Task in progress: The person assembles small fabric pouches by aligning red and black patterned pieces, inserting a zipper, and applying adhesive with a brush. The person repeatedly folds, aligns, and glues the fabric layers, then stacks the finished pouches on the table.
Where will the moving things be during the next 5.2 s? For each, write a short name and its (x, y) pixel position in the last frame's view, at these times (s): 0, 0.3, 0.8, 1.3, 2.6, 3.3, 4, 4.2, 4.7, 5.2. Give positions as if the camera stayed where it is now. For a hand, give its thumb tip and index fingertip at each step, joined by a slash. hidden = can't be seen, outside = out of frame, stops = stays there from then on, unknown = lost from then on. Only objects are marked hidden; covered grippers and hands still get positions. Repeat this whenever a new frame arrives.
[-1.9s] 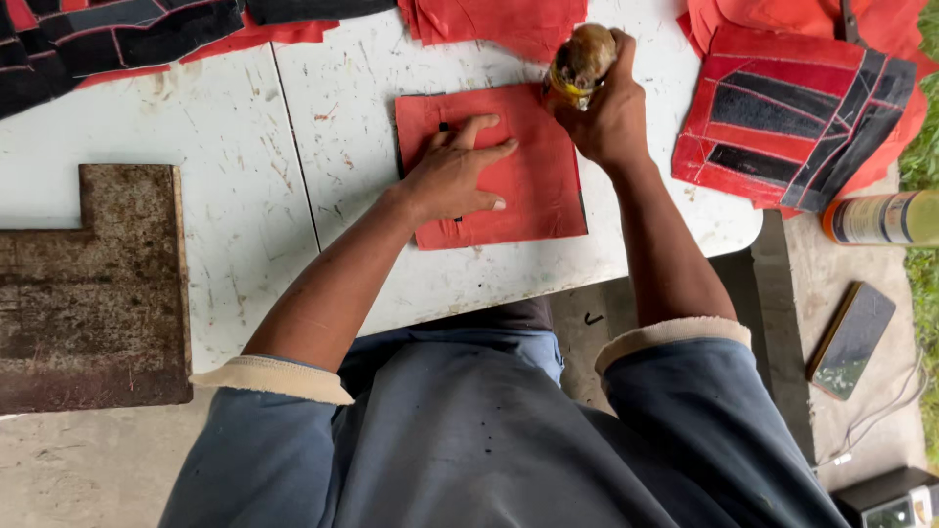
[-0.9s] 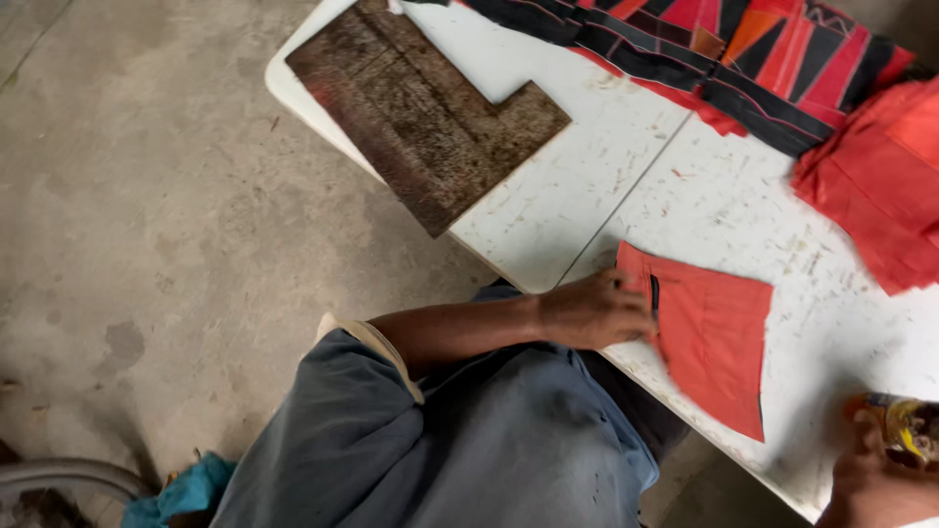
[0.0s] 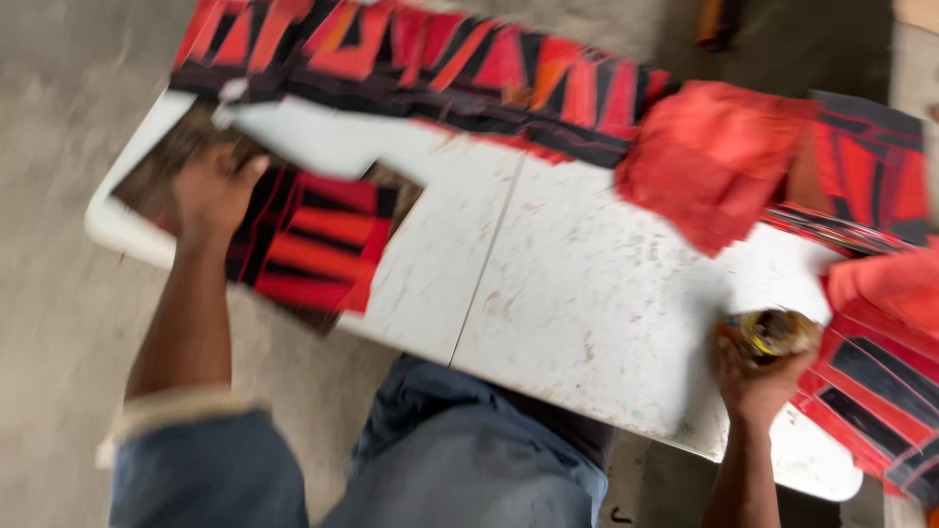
yellow glue bottle with crusted top: (770, 334) (785, 311) (789, 304) (789, 304) (789, 304) (800, 302) (815, 299) stops
red and black patchwork panel: (877, 399) (877, 399) (877, 399) (877, 399) outside (624, 347) (671, 332) stops
patchwork panel with zigzag stitching: (599, 106) (599, 106) (592, 105) (619, 80) (588, 139) stops
red lining piece with black zipper: (714, 158) (714, 158) (714, 158) (714, 158) (714, 158) (714, 158) (714, 158) (728, 155) (729, 164) (733, 146)
left hand: (271, 156)/(234, 140) (413, 197)/(403, 180) (579, 172)/(590, 133) (602, 64)/(597, 78) (707, 371)/(740, 289) (563, 317)/(540, 312) (727, 196)/(729, 197) (744, 173)/(740, 175) (764, 124)/(758, 124) (721, 142)/(727, 142)
right hand: (726, 340)/(808, 324) (744, 311)/(824, 301) (733, 333)/(841, 330) (724, 349)/(809, 338) outside (769, 295)/(891, 280) (675, 260)/(710, 232) (683, 232)/(721, 200) (688, 249)/(709, 231) (779, 239)/(704, 198)

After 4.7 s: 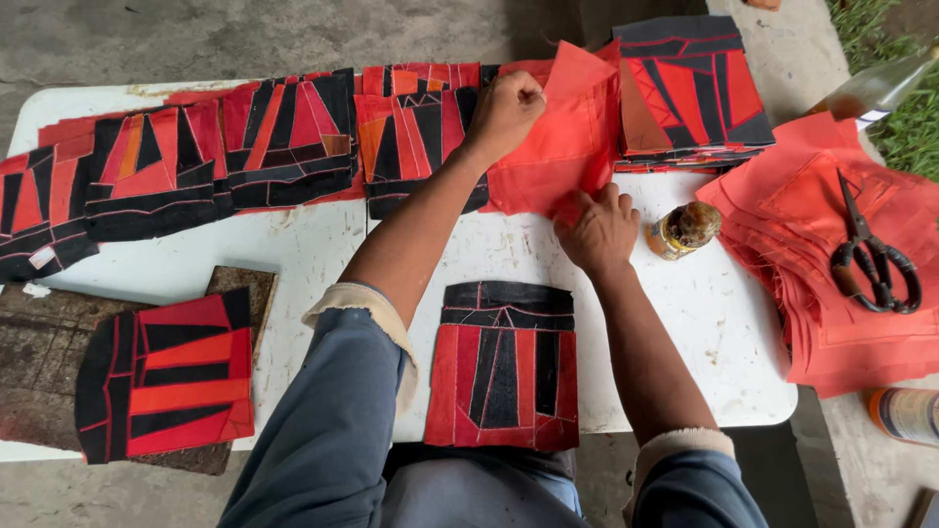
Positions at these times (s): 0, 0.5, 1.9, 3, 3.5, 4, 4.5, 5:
red lining piece with black zipper: (555, 132) (542, 118) (518, 405) (527, 331) (514, 344) (491, 467) (521, 337) (524, 335)
left hand: (554, 90)/(550, 91) (509, 130)/(517, 127) (478, 354)/(476, 352) (483, 259)/(469, 254) (475, 282)/(465, 264) (416, 404)/(413, 371) (471, 267)/(462, 250) (477, 266)/(459, 252)
right hand: (559, 224)/(573, 198) (610, 199)/(536, 180) (588, 373)/(588, 369) (587, 291)/(606, 274) (585, 320)/(597, 292) (615, 458)/(619, 451) (578, 296)/(599, 277) (585, 294)/(589, 282)

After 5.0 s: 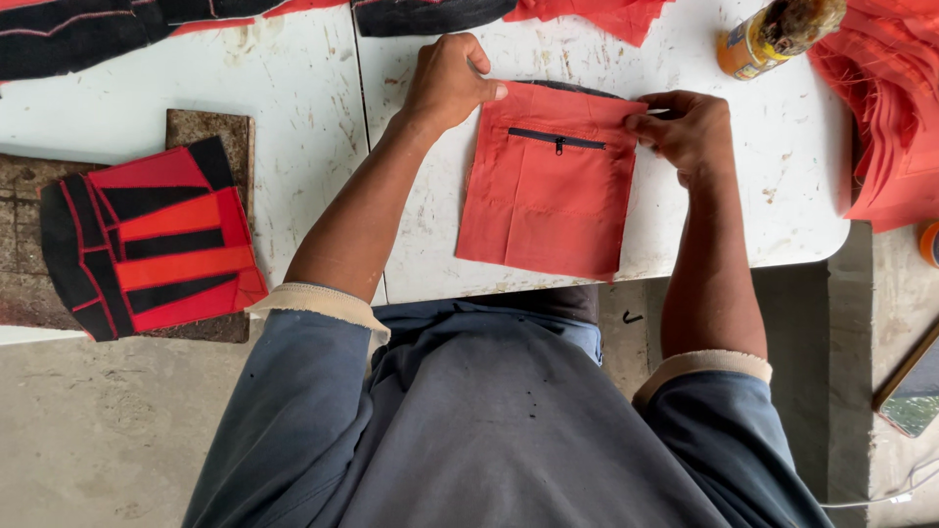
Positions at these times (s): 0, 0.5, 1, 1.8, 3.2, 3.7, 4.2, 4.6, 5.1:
left hand: (502, 92)/(478, 74) (500, 91)/(479, 75) (501, 88)/(487, 75) (504, 77)/(491, 74) (504, 75)/(491, 75) (499, 77)/(485, 70) (503, 84)/(503, 63) (533, 107)/(552, 84) (509, 100)/(530, 69)
right hand: (632, 121)/(636, 107) (629, 114)/(637, 110) (631, 117)/(640, 111) (632, 112)/(641, 111) (634, 110)/(641, 111) (628, 116)/(670, 99) (616, 119)/(616, 111) (593, 156)/(577, 95) (652, 137)/(628, 99)

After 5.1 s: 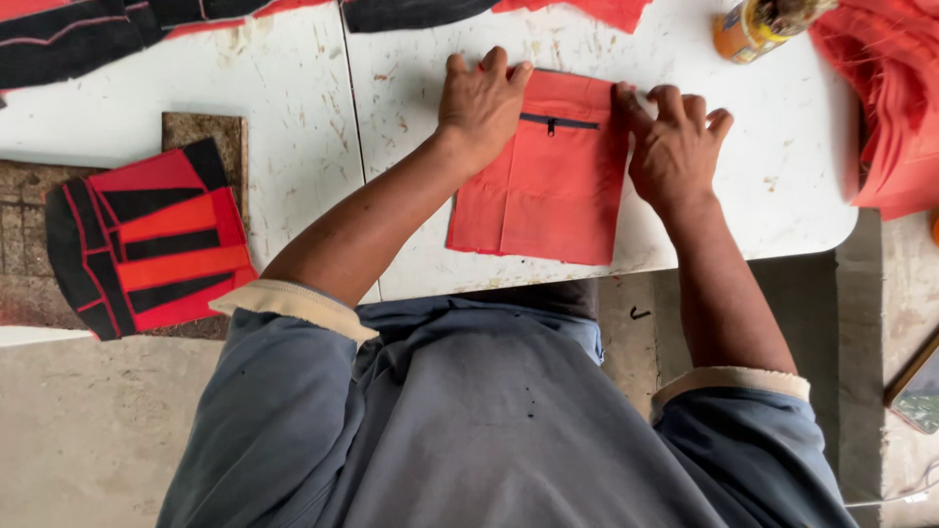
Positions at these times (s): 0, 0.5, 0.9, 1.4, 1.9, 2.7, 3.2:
red lining piece with black zipper: (540, 169) (533, 156) (532, 154) (540, 140) (550, 146) (559, 153) (551, 149)
left hand: (501, 94)/(522, 62) (425, 154)/(404, 124) (441, 229)/(429, 203) (520, 249)/(547, 237) (474, 200)/(470, 212) (488, 202)/(483, 192) (483, 219)/(473, 214)
right hand: (648, 128)/(622, 90) (633, 194)/(639, 184) (614, 204)/(620, 206) (623, 195)/(617, 190) (596, 224)/(600, 220) (602, 225)/(593, 222) (592, 231)/(605, 217)

